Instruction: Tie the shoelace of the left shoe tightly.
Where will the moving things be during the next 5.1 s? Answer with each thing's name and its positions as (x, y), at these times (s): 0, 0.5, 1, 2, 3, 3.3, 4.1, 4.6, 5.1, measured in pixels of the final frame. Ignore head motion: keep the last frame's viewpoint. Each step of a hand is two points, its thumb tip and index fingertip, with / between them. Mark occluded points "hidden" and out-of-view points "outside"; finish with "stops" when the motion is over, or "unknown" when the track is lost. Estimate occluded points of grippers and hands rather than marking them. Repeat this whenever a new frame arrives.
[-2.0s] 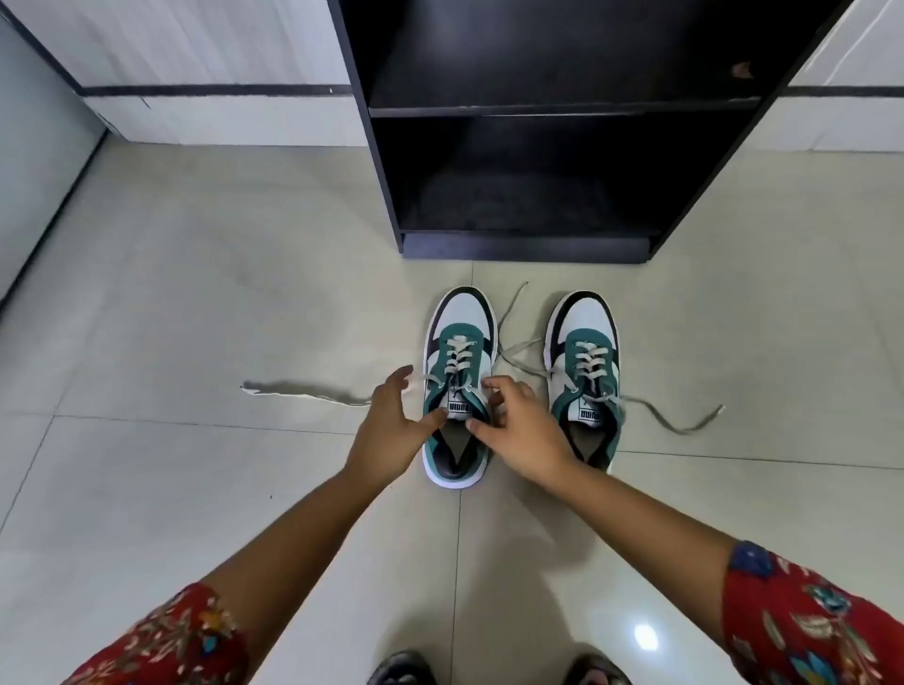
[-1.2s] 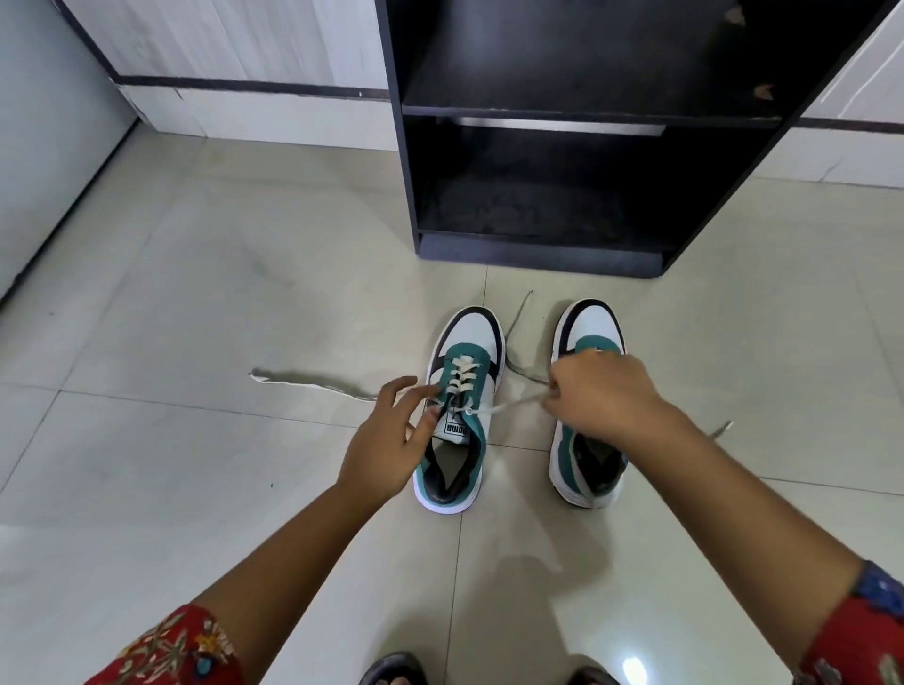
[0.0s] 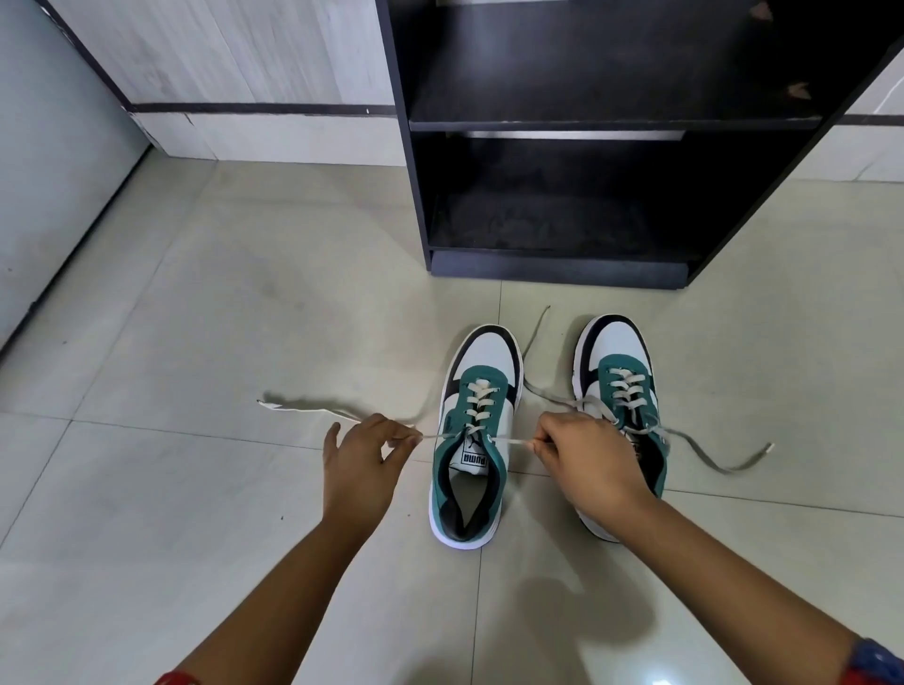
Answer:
off-white shoelace: (476, 427) (478, 421) (477, 424) (473, 386) (475, 421) (476, 424) (476, 432) (477, 443) (476, 441)
left hand: (415, 429)/(418, 436) (452, 416)/(471, 421) (429, 419)/(442, 431) (436, 365)/(436, 390) (428, 432)/(446, 407) (435, 428)/(440, 428) (445, 423)/(458, 418) (441, 434)/(445, 436) (428, 428)/(432, 443)
right hand: (529, 432)/(537, 436) (505, 430)/(498, 430) (517, 427)/(506, 425) (477, 430)/(473, 370) (519, 446)/(504, 404) (500, 425)/(498, 424) (480, 451)/(497, 442) (510, 454)/(522, 467) (511, 442)/(520, 464)

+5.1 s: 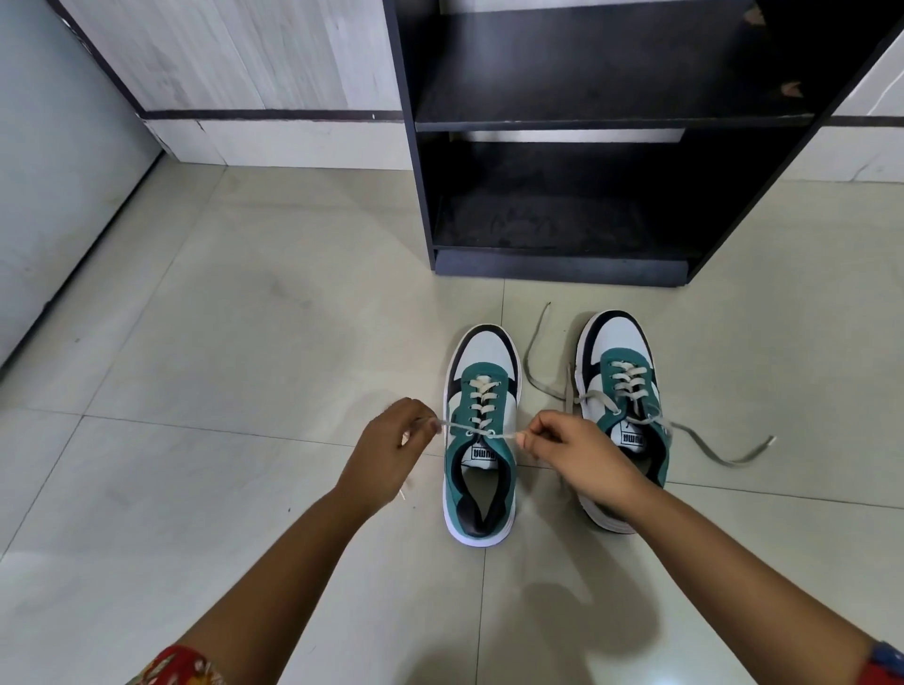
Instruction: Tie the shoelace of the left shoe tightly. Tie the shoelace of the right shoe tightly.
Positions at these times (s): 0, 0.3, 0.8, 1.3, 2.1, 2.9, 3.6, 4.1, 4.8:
teal and white sneaker: (482, 434) (482, 434) (482, 434) (482, 434) (482, 434) (482, 434) (482, 434) (462, 427) (481, 413)
off-white shoelace: (482, 431) (483, 419) (486, 409) (483, 405) (491, 424) (482, 430) (479, 430) (460, 416) (460, 416)
left hand: (434, 418)/(438, 433) (439, 377)/(457, 400) (468, 403)/(476, 397) (467, 399)/(475, 400) (480, 408)/(467, 408) (423, 412)/(432, 417) (412, 409)/(424, 427) (403, 385)/(437, 405) (606, 413)/(608, 396)
right hand: (516, 431)/(525, 452) (514, 378)/(498, 398) (490, 407)/(496, 400) (481, 417)/(486, 396) (504, 380)/(508, 409) (545, 411)/(553, 428) (520, 431)/(525, 438) (472, 455)/(484, 412) (670, 433)/(663, 425)

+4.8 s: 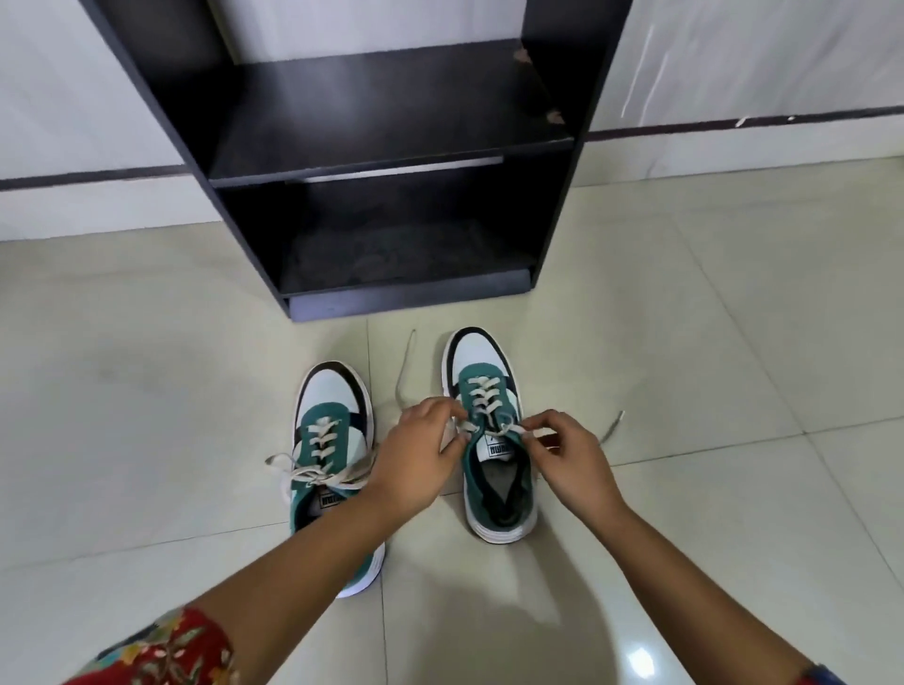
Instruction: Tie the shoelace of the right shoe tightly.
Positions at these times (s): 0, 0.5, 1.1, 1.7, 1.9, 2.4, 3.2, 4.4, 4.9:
off-white shoelace: (489, 421) (488, 423) (488, 429) (493, 427) (490, 427) (491, 421) (489, 421) (497, 397) (488, 422)
left hand: (463, 432)/(465, 414) (436, 422)/(434, 424) (407, 436)/(405, 439) (494, 424)/(456, 446) (492, 425)/(456, 442) (467, 418)/(475, 414) (442, 372)/(473, 386) (484, 326)/(461, 372) (377, 453)/(389, 415)
right hand: (524, 435)/(518, 429) (547, 425)/(545, 435) (555, 452)/(558, 460) (566, 436)/(558, 436) (564, 453)/(578, 437) (532, 425)/(523, 428) (541, 382)/(515, 400) (538, 358)/(516, 360) (590, 468)/(602, 458)

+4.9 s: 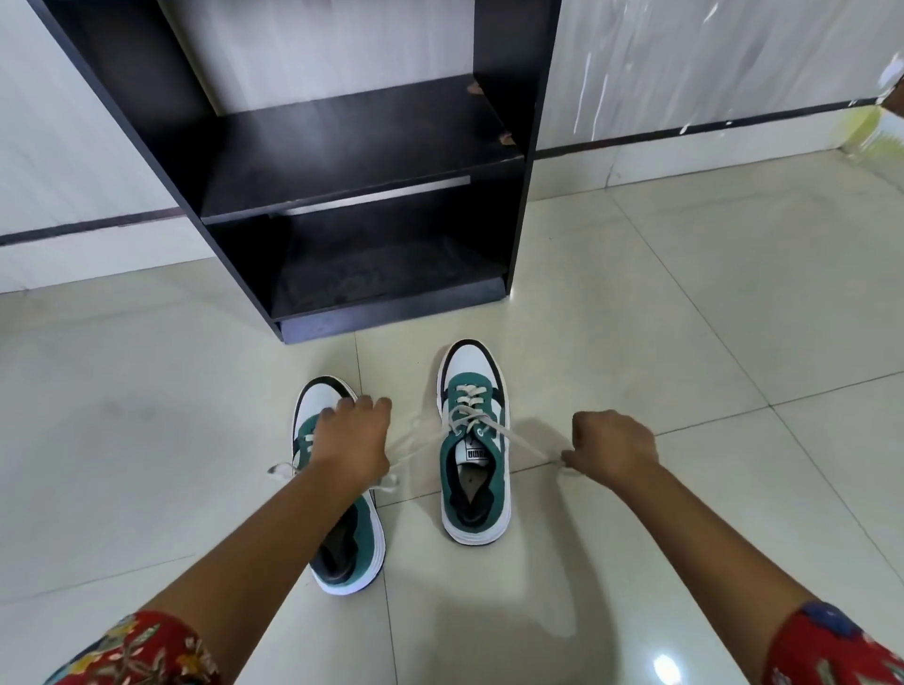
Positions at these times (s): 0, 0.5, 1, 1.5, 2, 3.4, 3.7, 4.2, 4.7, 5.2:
off-white shoelace: (472, 417) (471, 423) (472, 431) (473, 436) (465, 420) (475, 410) (474, 415) (473, 405) (475, 413) (469, 416)
left hand: (371, 453)/(380, 418) (431, 426)/(429, 427) (443, 427)/(444, 428) (434, 433)/(432, 441) (427, 390)/(433, 411) (469, 407)/(458, 409) (459, 415)/(473, 395) (467, 411)/(455, 406) (458, 414)/(461, 406) (462, 410)/(443, 409)
right hand: (570, 451)/(580, 442) (504, 434)/(516, 441) (493, 432)/(496, 434) (504, 440)/(509, 448) (503, 396)/(487, 413) (486, 398)/(483, 404) (476, 407)/(472, 410) (480, 392)/(474, 404) (478, 395)/(480, 399) (476, 421)/(481, 420)

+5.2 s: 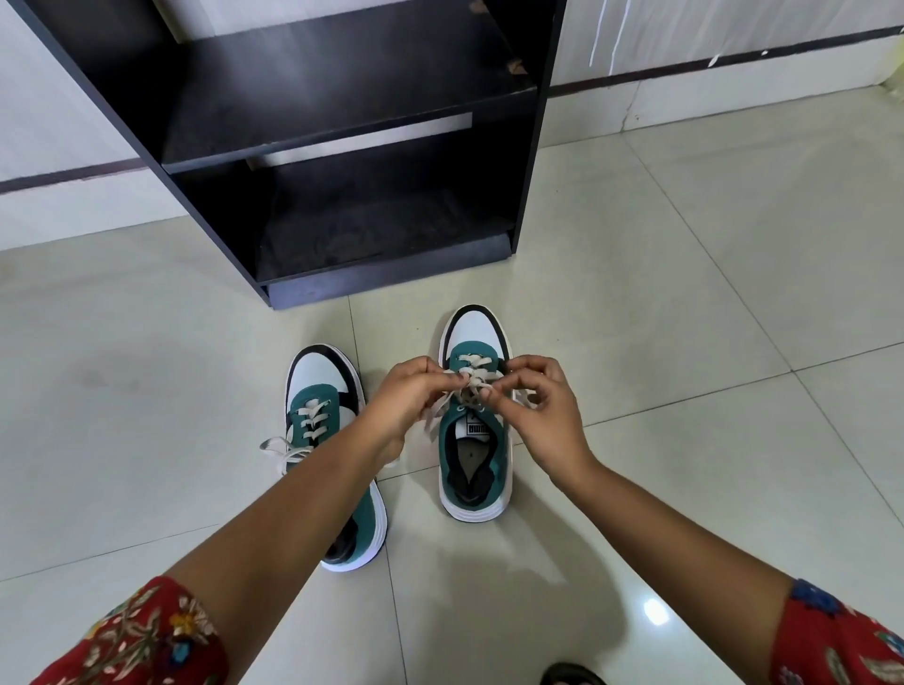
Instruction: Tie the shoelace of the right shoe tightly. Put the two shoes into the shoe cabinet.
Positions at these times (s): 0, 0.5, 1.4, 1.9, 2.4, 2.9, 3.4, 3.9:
teal and white sneaker: (323, 446) (323, 446) (323, 446) (320, 466) (334, 444) (50, 110) hidden outside
teal and white sneaker: (475, 414) (475, 414) (475, 414) (471, 421) (443, 410) (381, 165) outside outside
off-white shoelace: (475, 388) (474, 406) (473, 413) (476, 376) stops
left hand: (467, 382)/(446, 382) (417, 377)/(419, 386) (417, 388)/(406, 399) (369, 503)/(343, 474) (371, 535)/(333, 544) (166, 401)/(27, 372) unknown
right hand: (482, 394)/(488, 393) (525, 392)/(525, 401) (530, 399)/(541, 406) (485, 508)/(496, 447) (462, 488)/(479, 464) (459, 361)/(489, 298) unknown

